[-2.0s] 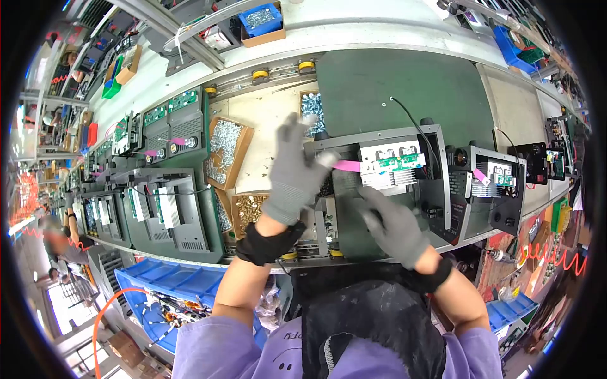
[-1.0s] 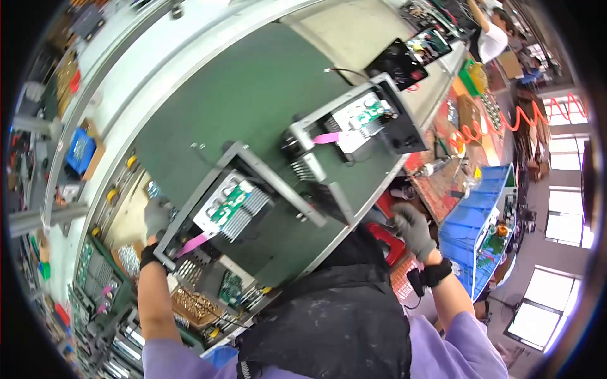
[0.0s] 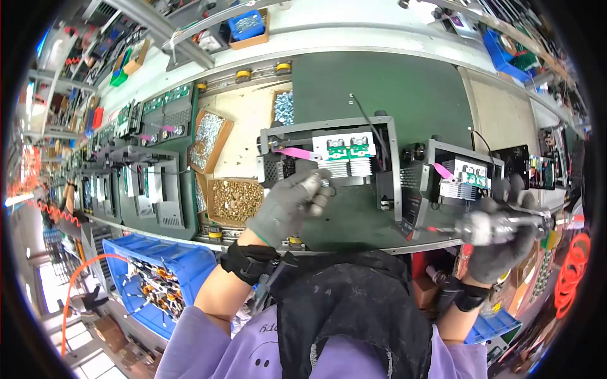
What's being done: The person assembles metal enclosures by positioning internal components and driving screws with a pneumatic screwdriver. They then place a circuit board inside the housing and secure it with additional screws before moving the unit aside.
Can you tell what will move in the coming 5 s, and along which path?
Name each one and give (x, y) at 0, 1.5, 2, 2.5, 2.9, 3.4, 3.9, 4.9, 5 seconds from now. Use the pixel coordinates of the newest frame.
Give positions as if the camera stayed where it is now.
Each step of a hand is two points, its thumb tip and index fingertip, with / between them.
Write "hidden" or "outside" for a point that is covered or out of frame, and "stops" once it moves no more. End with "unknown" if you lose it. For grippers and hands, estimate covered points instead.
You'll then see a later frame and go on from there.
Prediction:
metal enclosure with circuit board and pink ribbon: (337, 171) (333, 166) (322, 162) (319, 169) stops
pneumatic screwdriver with short bit: (493, 227) (324, 131) (308, 125) (295, 129) (297, 131) (289, 112) (426, 192) (529, 246) (538, 246)
left hand: (314, 175)/(328, 178) (305, 148)/(305, 143) (292, 142)/(291, 139) (291, 141)/(289, 137) (213, 145)/(212, 139) (286, 117)/(288, 110) (290, 130)/(292, 117) (346, 116)/(349, 97) (421, 160)/(419, 151)
right hand: (535, 227)/(526, 184) (310, 135)/(326, 112) (291, 128)/(296, 105) (281, 130)/(282, 114) (288, 136)/(289, 117) (336, 158)/(391, 119) (434, 229)/(475, 189) (515, 264)/(541, 232) (526, 264)/(548, 231)

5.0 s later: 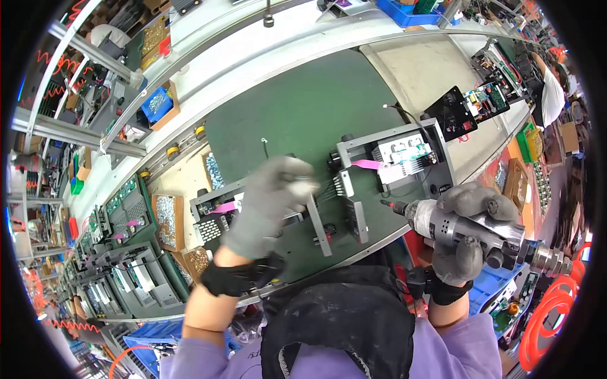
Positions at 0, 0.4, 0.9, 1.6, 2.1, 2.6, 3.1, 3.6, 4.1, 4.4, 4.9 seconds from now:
pneumatic screwdriver with short bit: (467, 229) (502, 194) (463, 167) (447, 161) (469, 184) (493, 218) (492, 205) (486, 184) (461, 153) (450, 150) (446, 149)
left hand: (309, 185)/(309, 174) (408, 170)/(409, 184) (387, 177)/(394, 166) (376, 164)/(379, 158) (401, 191)/(400, 186) (391, 206)/(389, 203) (378, 172)/(370, 159) (382, 161)/(376, 155) (384, 166)/(385, 155) (383, 167)/(385, 157) (375, 163)/(375, 158)
right hand: (465, 247)/(489, 192) (504, 209)/(517, 167) (453, 164)/(465, 143) (427, 156)/(445, 137) (454, 183)/(466, 163) (487, 211)/(491, 196) (480, 200)/(492, 184) (467, 180)/(483, 162) (448, 151)/(455, 127) (435, 148)/(443, 125) (427, 149)/(437, 126)

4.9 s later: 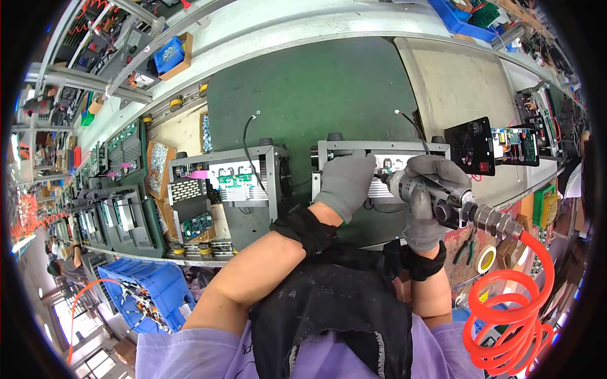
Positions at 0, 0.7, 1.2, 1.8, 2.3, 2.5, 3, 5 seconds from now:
pneumatic screwdriver with short bit: (436, 196) (422, 173) (428, 174) (429, 177) (426, 168) (426, 156) (435, 152) hidden
left hand: (360, 173)/(362, 167) (360, 169)/(360, 165) (363, 167)/(365, 164) (362, 168)/(364, 165) (367, 168)/(365, 163) (364, 167)/(365, 165) (332, 181)/(314, 142) (339, 164)/(328, 131)
right hand: (413, 186)/(435, 164) (394, 154)/(421, 136) (409, 157)/(434, 134) (407, 159)/(433, 139) (401, 148)/(423, 129) (399, 145)/(415, 120) (409, 146)/(418, 127) unknown

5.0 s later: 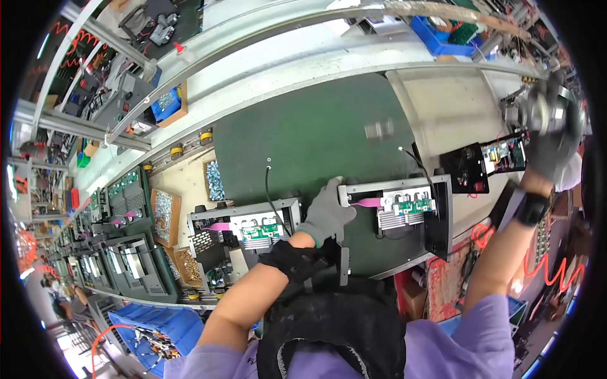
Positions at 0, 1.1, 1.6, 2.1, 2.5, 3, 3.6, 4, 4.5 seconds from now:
metal enclosure with circuit board and pink ribbon: (396, 218) (395, 222) (395, 230) (394, 229) (394, 230) (383, 243) stops
pneumatic driver with long socket shaft: (533, 114) (457, 208) (453, 219) (453, 213) (455, 212) (481, 237) (306, 221) (313, 214) (314, 206)
left hand: (350, 208)/(336, 177) (342, 216)/(333, 185) (341, 215)/(339, 190) (340, 215)/(336, 185) (342, 217)/(336, 187) (226, 223)/(218, 195) (202, 231)/(188, 208) (196, 227)/(193, 206) (200, 227)/(199, 204)
right hand: (570, 103)/(556, 80) (487, 196)/(480, 188) (480, 206)/(471, 199) (479, 200)/(468, 193) (480, 200)/(471, 193) (514, 232)/(505, 215) (325, 213)/(320, 202) (328, 199)/(320, 195) (330, 189)/(318, 185)

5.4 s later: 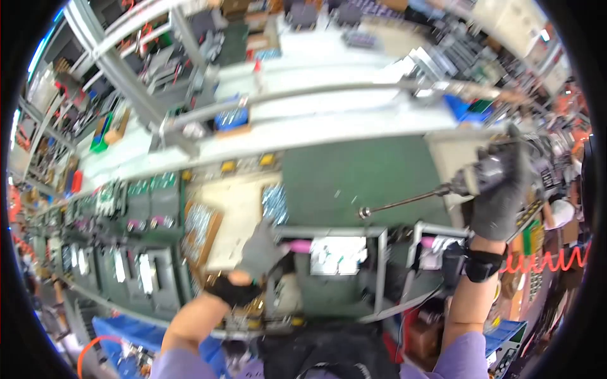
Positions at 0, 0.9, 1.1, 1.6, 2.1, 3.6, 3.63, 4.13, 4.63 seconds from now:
metal enclosure with circuit board and pink ribbon: (330, 261) (329, 262) (321, 262) (298, 270) (295, 270) (326, 252) (324, 254) (332, 253) (313, 263)
metal enclosure with circuit board and pink ribbon: (438, 258) (438, 258) (438, 258) (440, 249) (443, 213) (424, 187) (422, 187) (413, 190) (410, 190)
pneumatic driver with long socket shaft: (482, 176) (397, 37) (402, 57) stops
left hand: (287, 248)/(269, 219) (285, 247)/(274, 224) (278, 247)/(274, 224) (260, 284)/(266, 264) (259, 305)/(266, 303) (299, 223)/(293, 224) (294, 224)/(289, 224) (300, 218)/(301, 213) (279, 241)/(274, 233)
right hand: (515, 146)/(504, 129) (422, 29)/(434, 4) (480, 188)/(487, 174) (480, 248)/(481, 240) (434, 160)/(431, 158) (453, 185)/(452, 181) (450, 180)/(449, 177) (439, 171)/(439, 172) (460, 200)/(463, 201)

